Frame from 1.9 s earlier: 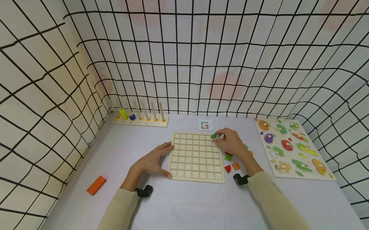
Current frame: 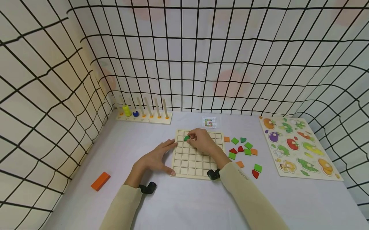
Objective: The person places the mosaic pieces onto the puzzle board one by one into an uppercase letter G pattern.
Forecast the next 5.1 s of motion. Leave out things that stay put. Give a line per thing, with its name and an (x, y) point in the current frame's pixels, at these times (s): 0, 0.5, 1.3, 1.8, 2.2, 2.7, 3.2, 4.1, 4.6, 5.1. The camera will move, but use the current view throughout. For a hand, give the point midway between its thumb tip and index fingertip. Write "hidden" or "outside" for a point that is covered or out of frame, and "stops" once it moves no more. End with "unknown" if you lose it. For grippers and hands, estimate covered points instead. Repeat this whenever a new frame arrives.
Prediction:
light green square tile: hidden hidden hidden hidden (248, 145) (247, 146) (248, 146) (230, 139) (207, 138) (196, 137)
right hand: (190, 138) (190, 139) (220, 141) (244, 143) (250, 146) (250, 147) (250, 147) (231, 141) (209, 139) (197, 138)

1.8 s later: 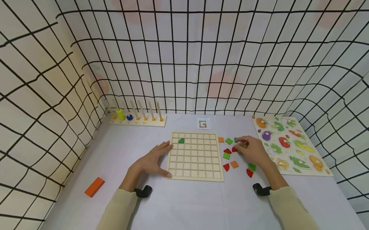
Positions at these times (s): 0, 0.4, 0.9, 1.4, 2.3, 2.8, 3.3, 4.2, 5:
light green square tile: hidden (242, 145) (241, 146) (242, 146) (224, 140) (201, 139) (190, 139) (187, 140) (188, 141)
right hand: (237, 143) (244, 146) (243, 146) (244, 147) (225, 141) (203, 140) (192, 139) (189, 140) (220, 144)

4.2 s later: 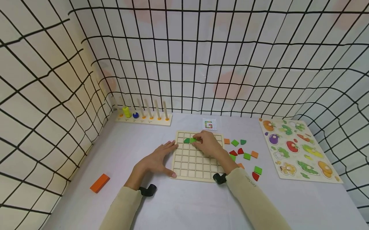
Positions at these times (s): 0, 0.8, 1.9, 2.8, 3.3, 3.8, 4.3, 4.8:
orange square tile: (255, 155) hidden (255, 154) (245, 146) (225, 140) (209, 140) (201, 141) (200, 141)
right hand: (195, 140) (226, 145) (256, 155) (247, 147) (228, 141) (211, 140) (203, 141) (202, 141)

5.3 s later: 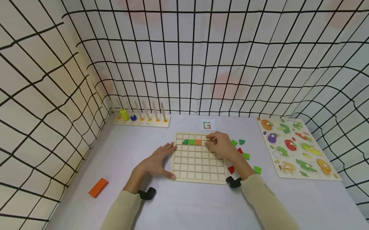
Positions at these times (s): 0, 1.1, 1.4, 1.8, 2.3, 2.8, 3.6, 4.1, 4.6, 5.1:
dark green quarter-circle tile: (242, 142) (242, 141) (242, 142) (243, 142) (243, 141) (232, 138) (208, 140) (205, 142) stops
right hand: (208, 140) (241, 141) (244, 142) (245, 142) (244, 142) (233, 140) (209, 140) (206, 142) (205, 143) (217, 143)

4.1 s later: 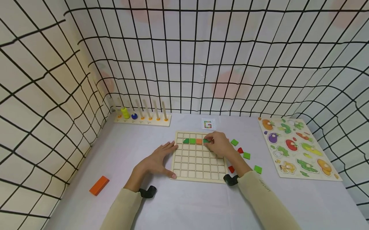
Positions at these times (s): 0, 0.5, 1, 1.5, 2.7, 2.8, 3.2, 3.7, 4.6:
light green square tile: (235, 142) (235, 142) (235, 142) (235, 142) (228, 143) (225, 143) (210, 142) (193, 144) (186, 146)
right hand: (207, 141) (206, 142) (217, 142) (235, 143) (232, 144) (229, 144) (214, 143) (197, 145) (189, 146)

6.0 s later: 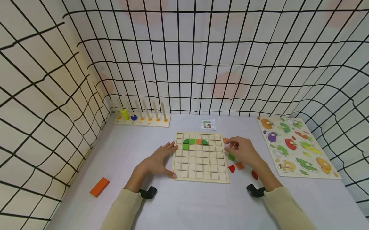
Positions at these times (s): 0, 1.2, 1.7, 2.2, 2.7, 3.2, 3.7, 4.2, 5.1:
orange square tile: (240, 165) (239, 165) (230, 154) (212, 151) (197, 150) (188, 152) stops
right hand: (228, 146) (242, 166) (234, 156) (216, 152) (200, 151) (192, 153) (189, 153) (189, 153) (224, 151)

